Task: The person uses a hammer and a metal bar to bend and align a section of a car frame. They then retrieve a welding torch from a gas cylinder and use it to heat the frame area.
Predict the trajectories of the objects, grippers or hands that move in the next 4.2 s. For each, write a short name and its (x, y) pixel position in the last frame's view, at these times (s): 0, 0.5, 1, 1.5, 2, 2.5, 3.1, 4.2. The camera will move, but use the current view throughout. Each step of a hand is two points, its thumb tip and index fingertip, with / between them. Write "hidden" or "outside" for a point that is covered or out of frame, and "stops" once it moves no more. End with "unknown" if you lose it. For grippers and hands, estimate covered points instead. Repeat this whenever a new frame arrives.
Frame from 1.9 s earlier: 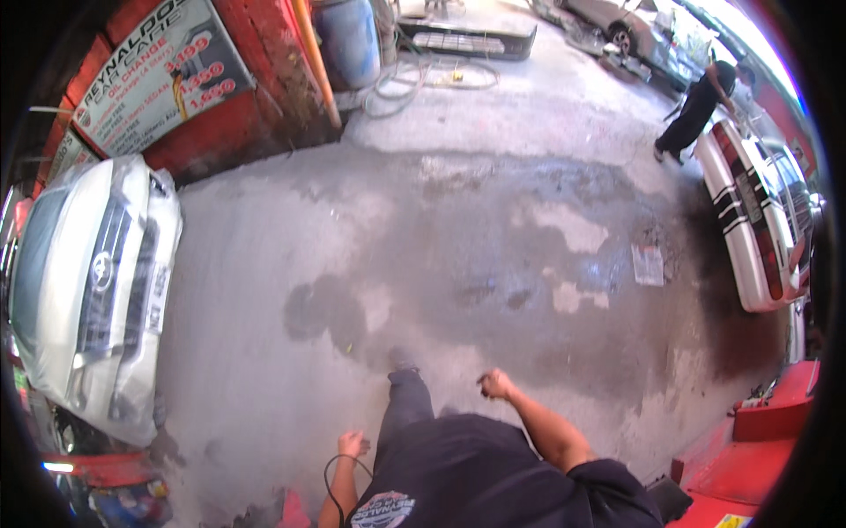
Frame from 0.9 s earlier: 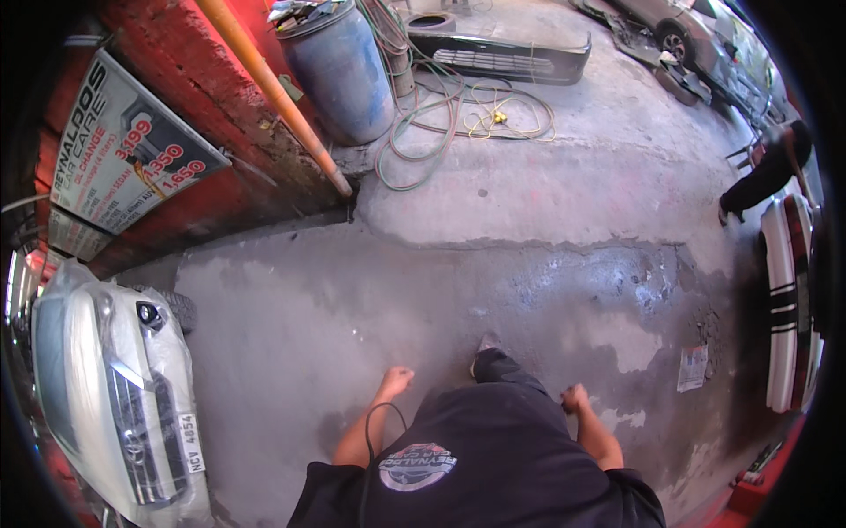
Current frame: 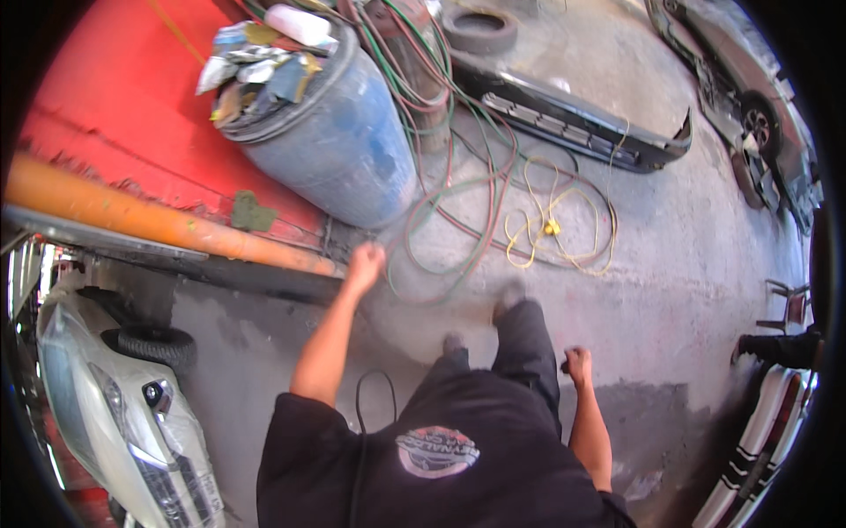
red pipe wrench: hidden (303, 63) (303, 63) (303, 63) (295, 51) (286, 15) outside outside
left hand: (380, 255)/(380, 255) (411, 158)/(409, 158) (304, 80)/(293, 73) (296, 82)/(283, 72) (294, 88)/(280, 79) (274, 69)/(263, 65) (355, 18)/(356, 19) outside
right hand: (565, 350)/(564, 357) (596, 234)/(595, 238) (482, 114)/(478, 115) (324, 62)/(313, 50) (294, 45)/(296, 43) outside outside outside

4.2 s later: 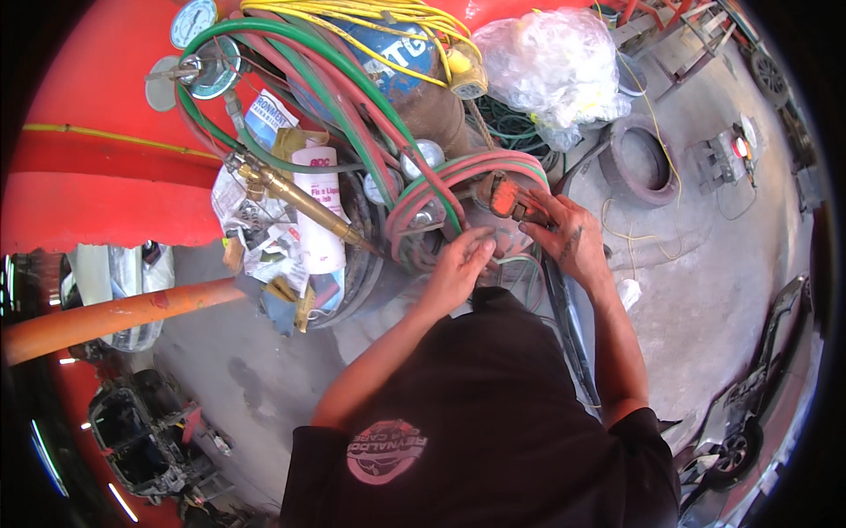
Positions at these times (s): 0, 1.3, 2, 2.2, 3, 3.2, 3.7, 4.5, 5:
red pipe wrench: (522, 207) (538, 176) (552, 177) (550, 177) (534, 139) (537, 139) (542, 143) (554, 161) (552, 200)
left hand: (490, 242)/(495, 236) (506, 186)/(523, 202) (505, 181)/(524, 199) (504, 183)/(524, 200) (509, 184)/(527, 200) (511, 184)/(527, 199) (513, 181)/(528, 198) (510, 194)/(524, 211) (501, 204)/(502, 208)
right hand: (530, 230)/(535, 192) (552, 193)/(555, 168) (633, 172)/(621, 163) (637, 168)/(617, 152) (571, 73)/(554, 72) (570, 77)/(553, 80) (556, 115)/(538, 118) (577, 132)/(562, 139) (585, 203)/(565, 193)

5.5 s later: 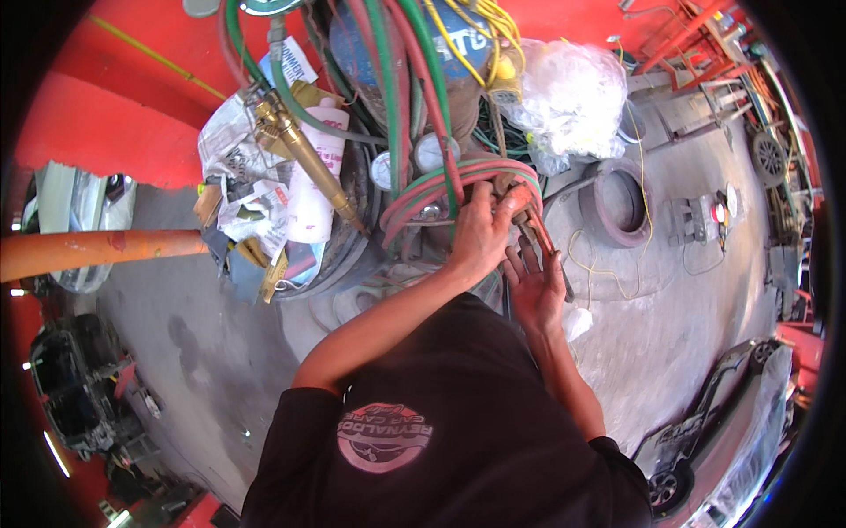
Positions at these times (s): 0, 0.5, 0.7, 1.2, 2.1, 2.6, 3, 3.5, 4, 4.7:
red pipe wrench: (538, 231) (550, 206) (554, 182) (553, 181) (540, 232) (539, 231) (549, 217) (551, 200) (560, 210) (303, 270)
left hand: (508, 199)/(498, 197) (512, 200)/(497, 209) (510, 202)/(497, 215) (510, 200)/(503, 211) (499, 196)/(493, 179) (517, 210)/(511, 179) (522, 210)/(506, 189) (518, 206)/(504, 197) (520, 216)/(517, 213) (249, 256)/(258, 242)
right hand: (562, 254)/(538, 232) (586, 216)/(559, 211) (585, 176)/(568, 184) (587, 179)/(569, 180) (566, 259)/(552, 234) (565, 265)/(541, 238) (580, 233)/(559, 218) (590, 206)/(568, 199) (603, 211)/(579, 202) (379, 305)/(362, 263)

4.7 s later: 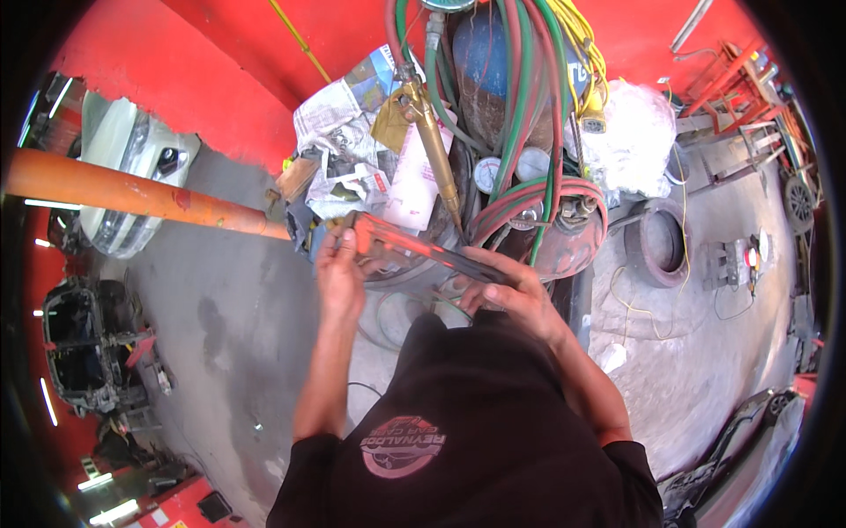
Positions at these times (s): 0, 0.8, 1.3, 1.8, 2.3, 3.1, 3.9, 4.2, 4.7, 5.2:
red pipe wrench: (416, 247) (366, 228) stops
thin metal welding rod: hidden hidden hidden hidden hidden hidden hidden (375, 73) outside outside
left hand: (348, 229)/(356, 220) (354, 160)/(350, 142) (408, 130)/(413, 120) (401, 139)/(407, 131) (397, 147)/(399, 136) (400, 131)/(390, 110) (388, 115)/(390, 102) (344, 97)/(357, 91) (289, 22)/(306, 23) outside
right hand: (486, 289)/(468, 251) (522, 132)/(525, 109) outside outside outside outside outside outside outside outside

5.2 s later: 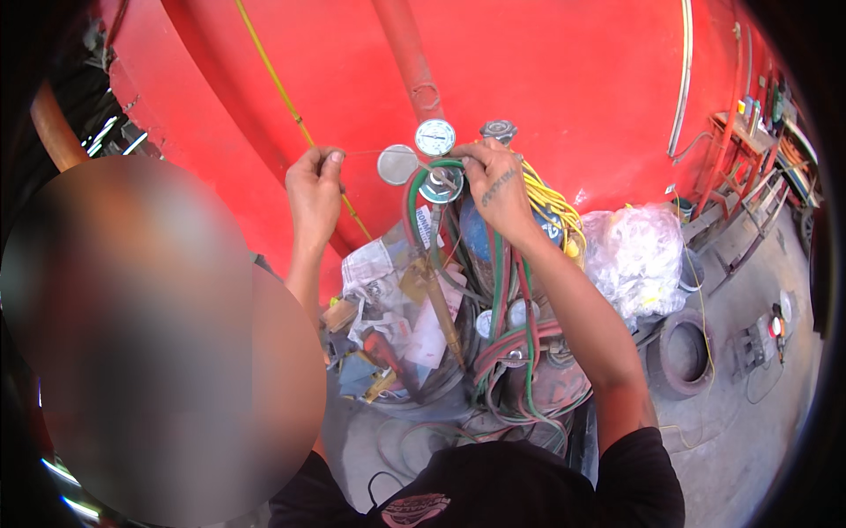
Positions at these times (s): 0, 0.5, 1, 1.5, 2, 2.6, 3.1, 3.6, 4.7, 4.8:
brass welding torch: (440, 306) (440, 306) (440, 306) (440, 306) (434, 296) (447, 290) (435, 280) (367, 389) (308, 512) (313, 511)
red and green twin gas hose: (513, 264) (513, 264) (513, 264) (513, 264) (513, 264) (518, 213) (508, 288) (494, 382) (403, 470) (393, 476)
thin metal welding rod: (390, 152) (414, 249) (406, 286) (400, 318) (394, 345) (285, 348) (283, 350) (287, 366) hidden hidden
left hand: (337, 155)/(341, 159) (336, 257)/(337, 254) (460, 363)/(438, 317) (427, 367)/(410, 331) (354, 356)/(358, 339) (284, 356)/(290, 344) (286, 352)/(295, 339) (289, 371)/(303, 356) (293, 501)/(300, 504) (297, 506)/(302, 511)
right hand: (473, 161)/(460, 153) (507, 250)/(494, 241) (454, 330)/(442, 317) (420, 380)/(395, 361) (449, 340)/(437, 317) (428, 304)/(442, 280) (382, 301)/(417, 263) (327, 394)/(344, 378) outside/(325, 524) outside

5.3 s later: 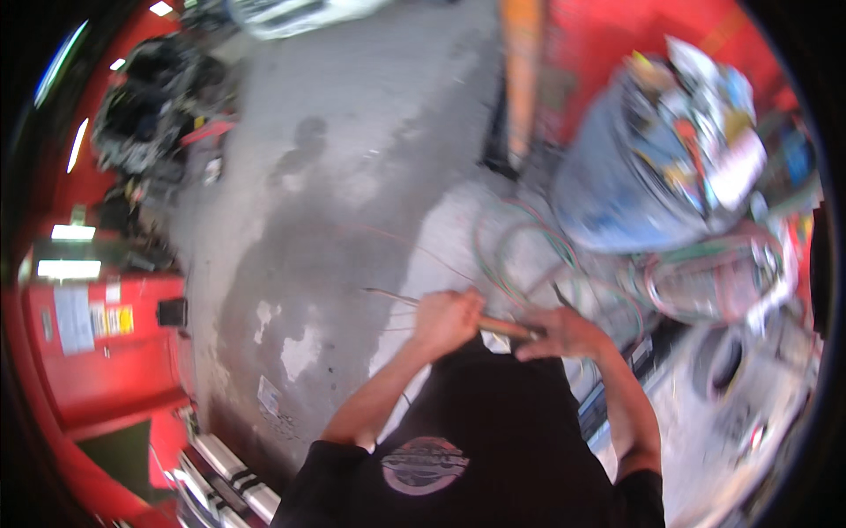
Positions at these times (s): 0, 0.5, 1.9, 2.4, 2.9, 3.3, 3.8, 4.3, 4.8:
brass welding torch: (492, 325) (386, 242) (319, 188) (241, 150) (205, 143) (210, 134) (216, 118) (210, 121) (204, 125)
red and green twin gas hose: (549, 271) (456, 278) (325, 204) (248, 151) (208, 145) (211, 139) (218, 117) hidden hidden
left hand: (477, 302)/(469, 305) (311, 240)/(318, 237) (213, 203)/(218, 207) (218, 260)/(220, 259) (219, 224)/(221, 224) (175, 182)/(177, 181) (145, 140)/(145, 140) (154, 128)/(154, 129) (162, 124)/(162, 125)
right hand: (524, 361)/(518, 326) (417, 259)/(422, 257) (317, 188)/(322, 189) (240, 153)/(248, 150) (204, 143)/(210, 140) (210, 133)/(212, 135) (216, 121)/(219, 118) (209, 121)/(213, 120) (197, 127)/(202, 123)

